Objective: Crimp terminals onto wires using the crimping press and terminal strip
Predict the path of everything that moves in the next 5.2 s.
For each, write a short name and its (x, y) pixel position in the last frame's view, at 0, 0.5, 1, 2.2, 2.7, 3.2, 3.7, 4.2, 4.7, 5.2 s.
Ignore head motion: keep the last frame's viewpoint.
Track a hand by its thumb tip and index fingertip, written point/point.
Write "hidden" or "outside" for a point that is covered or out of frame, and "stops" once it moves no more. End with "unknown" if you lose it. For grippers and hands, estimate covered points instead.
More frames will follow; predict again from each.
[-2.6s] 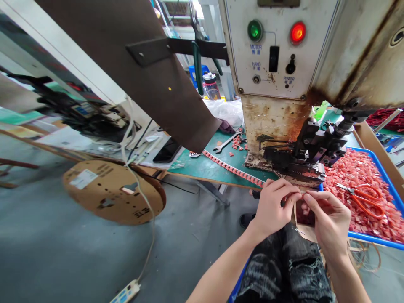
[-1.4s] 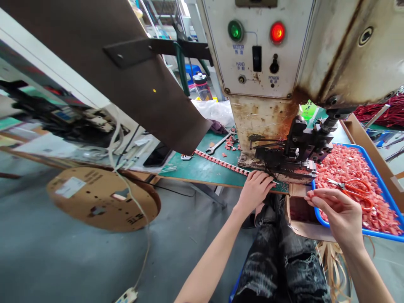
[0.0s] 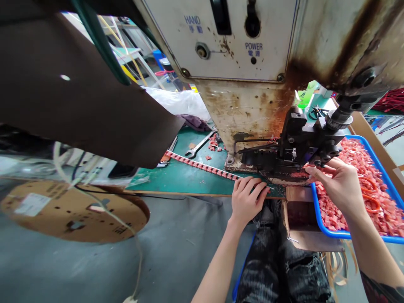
red terminal strip: (205, 167) (203, 167) (204, 167) (203, 168) (206, 173) (208, 170) (204, 179) (205, 187) (211, 193) (217, 193)
left hand: (267, 186)/(267, 186) (267, 186)/(267, 186) (267, 186)/(267, 186) (267, 187)/(267, 186) (263, 190)/(266, 188) (260, 189)/(266, 185) (253, 192)/(260, 189) (222, 197)/(236, 193) (276, 216)/(270, 206) (268, 209)/(270, 201)
right hand: (305, 168)/(306, 166) (306, 167)/(311, 175) (306, 168)/(321, 184) (308, 166)/(319, 181) (316, 177)/(313, 177) (340, 217)/(341, 214) (277, 210)/(276, 195) (255, 209)/(263, 197) (272, 215)/(277, 214) (279, 207)/(282, 204)

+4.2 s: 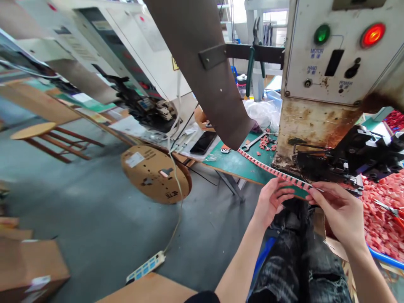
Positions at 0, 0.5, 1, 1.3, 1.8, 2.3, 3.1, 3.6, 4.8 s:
red terminal strip: (268, 169) (271, 174) (273, 177) (270, 176) (273, 176) (268, 173) (255, 171) (266, 175) (259, 151)
left hand: (279, 180)/(285, 182) (325, 203)/(316, 198) (319, 197)/(314, 196) (306, 195)/(306, 197) (292, 195)/(290, 194) (275, 192)/(278, 195) (294, 218)/(298, 207) (310, 186)/(306, 183) (290, 152)/(283, 160)
right hand: (311, 192)/(312, 188) (322, 202)/(320, 207) (326, 199)/(324, 202) (323, 201)/(322, 199) (326, 203)/(324, 199) (324, 203)/(318, 199) (316, 201)/(307, 196) (327, 198)/(324, 190) (320, 211)/(319, 204)

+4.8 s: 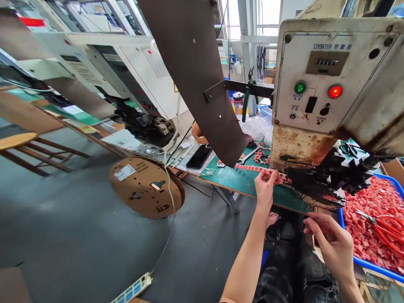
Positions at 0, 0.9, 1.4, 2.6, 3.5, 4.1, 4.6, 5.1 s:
left hand: (282, 170)/(276, 175) (284, 171)/(281, 175) (288, 173)/(282, 176) (287, 172)/(281, 176) (288, 172)/(283, 178) (292, 175)/(289, 181) (293, 173)/(288, 180) (289, 172)/(285, 178)
right hand: (309, 223)/(308, 217) (306, 232)/(304, 226) (307, 236)/(305, 230) (306, 246)/(303, 241) (311, 193)/(316, 187) (304, 188)/(311, 182) (304, 189)/(310, 184) (304, 189)/(309, 185)

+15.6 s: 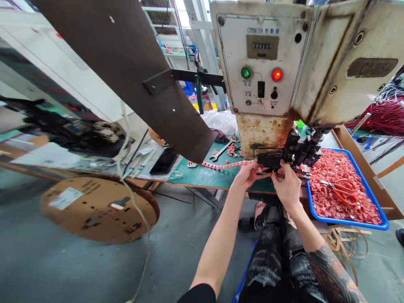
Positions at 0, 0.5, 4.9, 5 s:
red-handled scissors: (340, 189) (340, 189) hidden (321, 229)
left hand: (260, 159)/(258, 165) (258, 162)/(260, 172) (327, 286)/(323, 284) (324, 279)/(319, 280)

